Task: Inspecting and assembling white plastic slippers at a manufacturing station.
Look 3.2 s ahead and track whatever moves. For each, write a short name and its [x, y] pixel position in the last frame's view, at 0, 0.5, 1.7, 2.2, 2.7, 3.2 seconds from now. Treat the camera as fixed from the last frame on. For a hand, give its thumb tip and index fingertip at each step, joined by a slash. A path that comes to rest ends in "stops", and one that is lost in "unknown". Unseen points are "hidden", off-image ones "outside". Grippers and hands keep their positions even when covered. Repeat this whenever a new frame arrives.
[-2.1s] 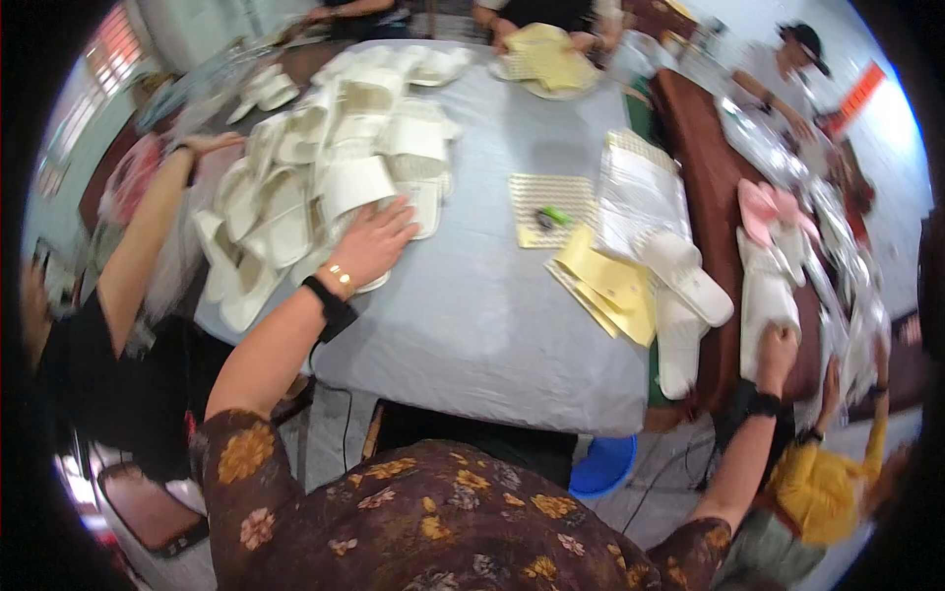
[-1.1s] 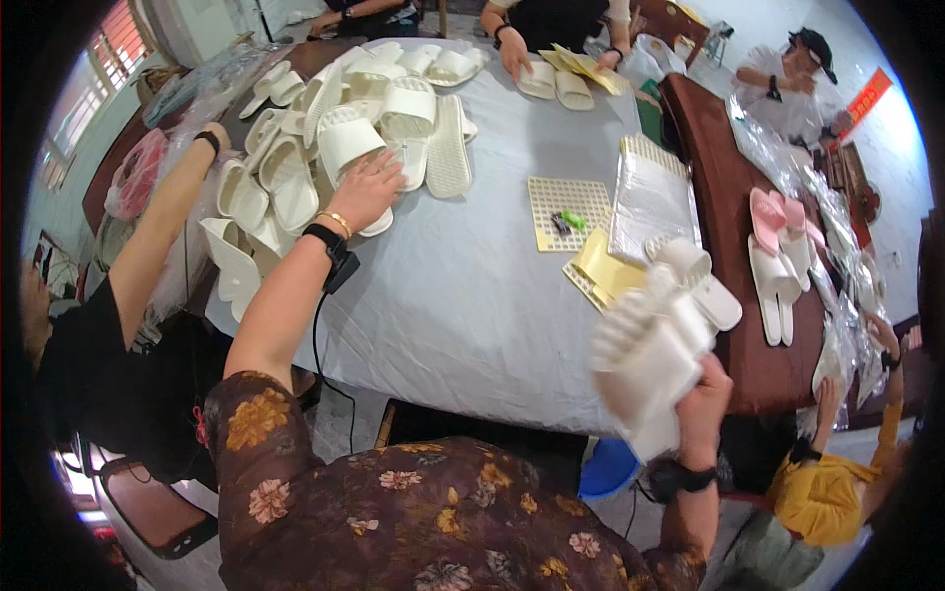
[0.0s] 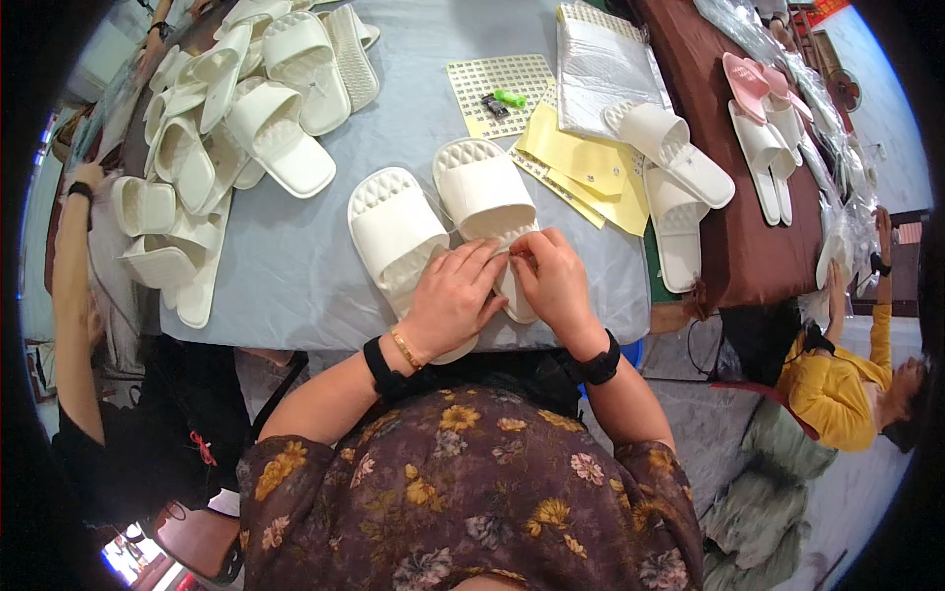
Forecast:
right hand: [518, 257]/[520, 251] [515, 262]/[517, 257] [539, 256]/[541, 247] [510, 258]/[504, 241] [516, 258]/[519, 240] [511, 250]/[520, 239]

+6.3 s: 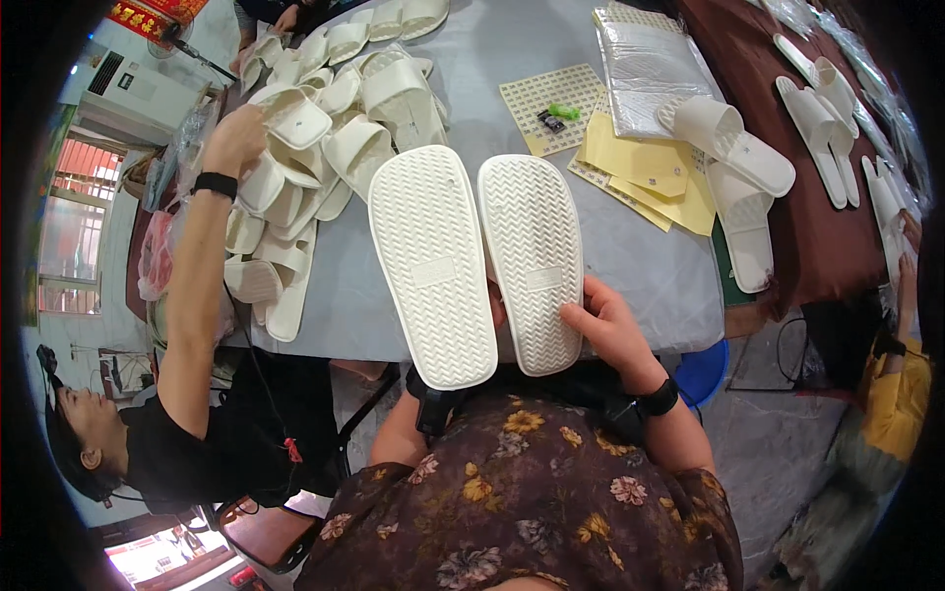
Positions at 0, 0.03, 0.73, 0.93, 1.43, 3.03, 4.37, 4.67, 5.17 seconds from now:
white slipper: [433, 266] [429, 268] [468, 270] [466, 270] [474, 264] [468, 263] [265, 178] [235, 119] [250, 128]
white slipper: [532, 263] [528, 264] [546, 236] [544, 234] [561, 249] [554, 247] [300, 158] [258, 129] [307, 127]
left hand: [448, 286]/[463, 274] [445, 287]/[458, 274] [437, 280]/[476, 256] [436, 274]/[474, 253] [461, 270]/[500, 256] [425, 287]/[466, 260] [263, 168]/[267, 148] [221, 127]/[202, 117] [274, 142]/[258, 123]
right hand: [560, 308]/[550, 283] [560, 308]/[550, 283] [574, 292]/[565, 266] [577, 291]/[567, 265] [589, 282]/[582, 265] [586, 284]/[574, 260] [614, 278]/[605, 268] [729, 238]/[735, 217] [754, 183]/[756, 156]

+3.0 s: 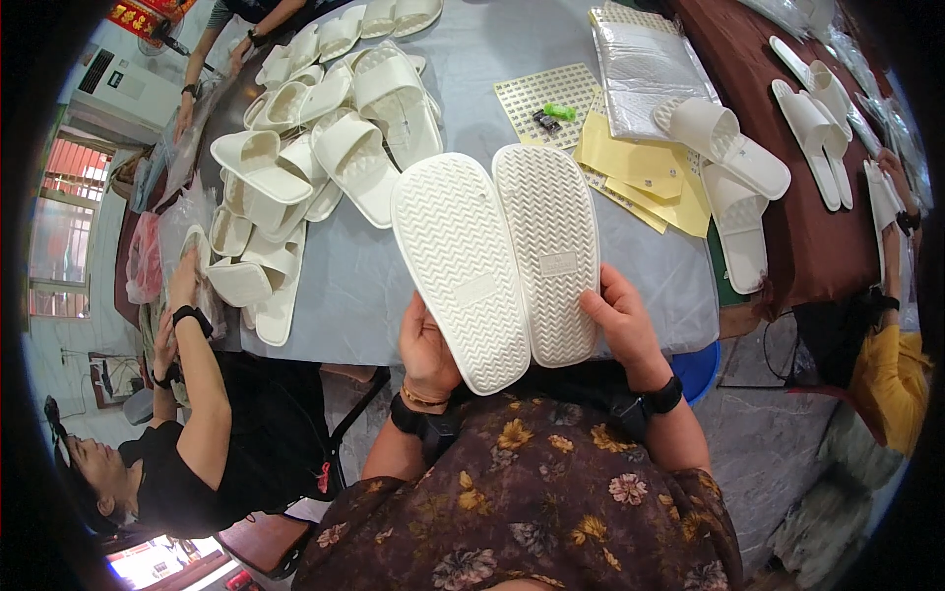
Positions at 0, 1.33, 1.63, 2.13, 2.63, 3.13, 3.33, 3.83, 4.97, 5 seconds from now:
white slipper: [461, 270] [249, 183] [219, 121] [234, 130] stops
white slipper: [548, 253] [285, 162] [242, 131] [292, 130] [304, 132] stops
white slipper: [806, 140] [806, 140] [806, 140] [806, 140] [806, 140] [799, 132] [796, 123] [796, 122] [469, 263] [469, 263]
white slipper: [834, 151] [834, 151] [834, 151] [834, 151] [834, 151] [829, 140] [822, 125] [819, 121] [533, 231] [534, 231]
left hand: [417, 296]/[459, 268] [247, 173]/[252, 152] [205, 130]/[186, 120] [259, 145]/[242, 125] [363, 204]/[355, 175] [406, 320]/[401, 295] [416, 324]/[410, 302] [442, 336]/[437, 312] [441, 300]/[415, 267] [446, 302]/[418, 266]
right hand: [582, 291]/[569, 266] [609, 283]/[600, 273] [724, 242]/[730, 222] [748, 186]/[751, 159] [788, 171]/[785, 143] [804, 142]/[804, 126] [810, 147]/[815, 128] [812, 147]/[814, 131] [575, 270]/[568, 234] [578, 268]/[574, 232]

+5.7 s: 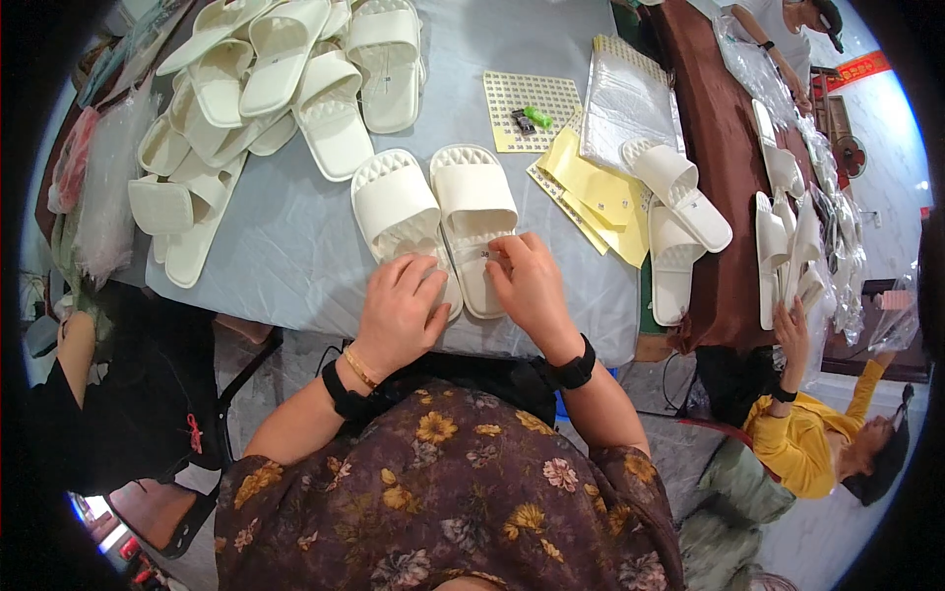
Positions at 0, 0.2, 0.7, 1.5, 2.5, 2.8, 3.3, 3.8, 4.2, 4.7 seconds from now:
left hand: [442, 306]/[443, 274] [438, 310]/[443, 279] [473, 297]/[472, 255] stops
right hand: [493, 264]/[497, 249] [488, 260]/[490, 251] [490, 263]/[492, 253] [491, 249]/[498, 252] [606, 196]/[607, 196] [594, 191]/[597, 189] [618, 184]/[620, 185] [628, 201]/[630, 202] [601, 208]/[603, 207] [497, 253]/[499, 249]

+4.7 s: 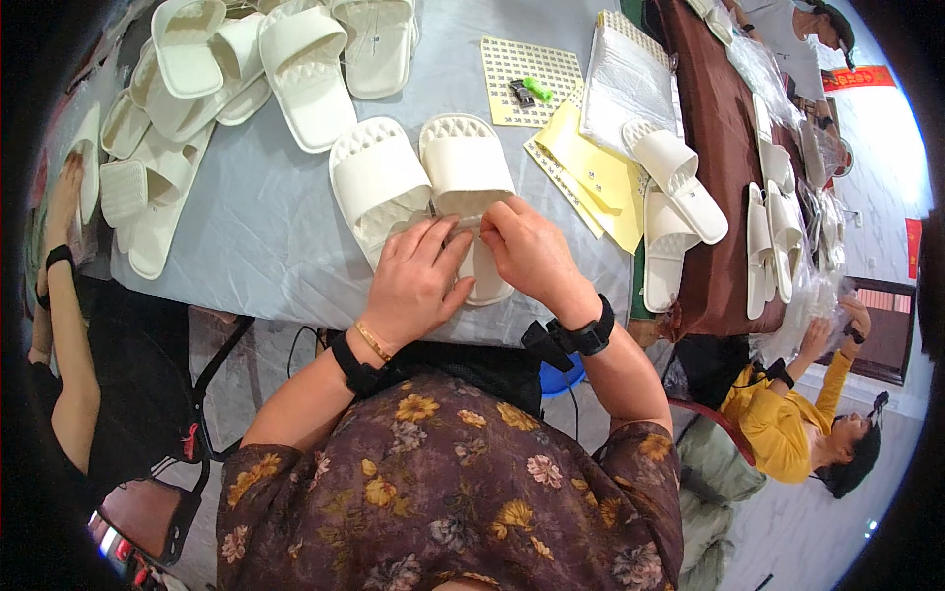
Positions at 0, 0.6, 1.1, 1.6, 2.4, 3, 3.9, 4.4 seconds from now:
left hand: [464, 280]/[467, 235] [466, 280]/[468, 234] [464, 275]/[477, 239] [457, 253]/[448, 217] unknown
right hand: [489, 233]/[492, 229] [488, 228]/[497, 219] [496, 224]/[502, 215] [506, 219]/[510, 206] [514, 221]/[517, 211] [508, 227]/[511, 217] stops

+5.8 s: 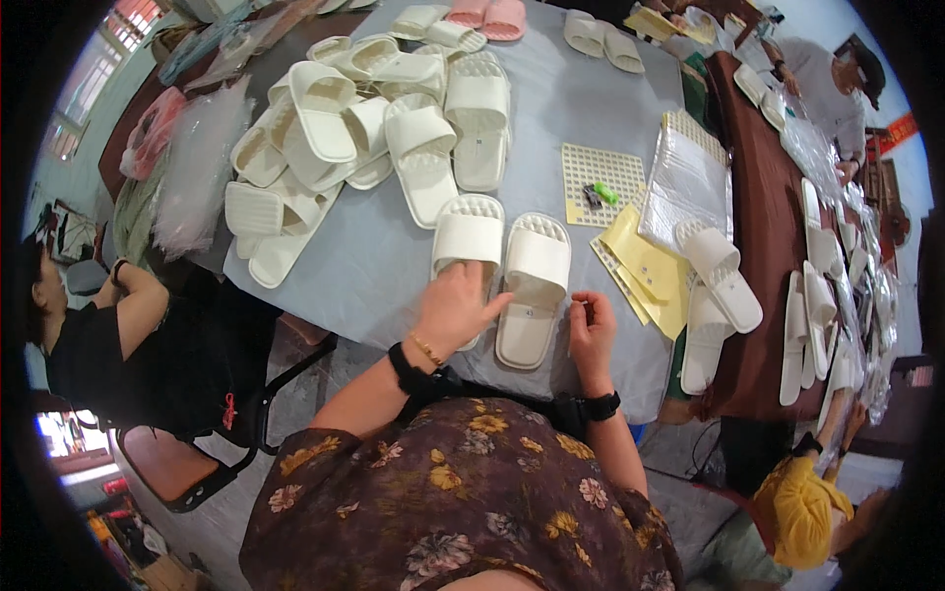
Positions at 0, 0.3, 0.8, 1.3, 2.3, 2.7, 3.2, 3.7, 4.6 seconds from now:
white slipper: [464, 263] [467, 267] [309, 68] [341, 49] hidden hidden hidden hidden hidden
white slipper: [533, 288] [525, 288] [369, 94] [385, 74] hidden hidden hidden hidden hidden
white slipper: hidden hidden [818, 315] [818, 315] [910, 294] [696, 215] [462, 275] [443, 274] [478, 284]
white slipper: hidden hidden hidden [838, 343] [836, 268] [538, 248] [523, 239] [514, 255] [544, 284]
left hand: [501, 289]/[477, 278] [509, 278]/[492, 284] [322, 80]/[316, 77] [405, 239]/[407, 221] [472, 310]/[477, 281] [510, 338]/[510, 292] [449, 292]/[448, 259] [423, 305]/[420, 269] [485, 337]/[495, 311]
right hand: [575, 304]/[575, 299] [576, 304]/[575, 301] [565, 298]/[563, 293] [787, 322]/[801, 315] [869, 372]/[876, 360] [726, 329]/[726, 304] [483, 357]/[483, 305] [537, 267]/[557, 233] [563, 314]/[564, 310]

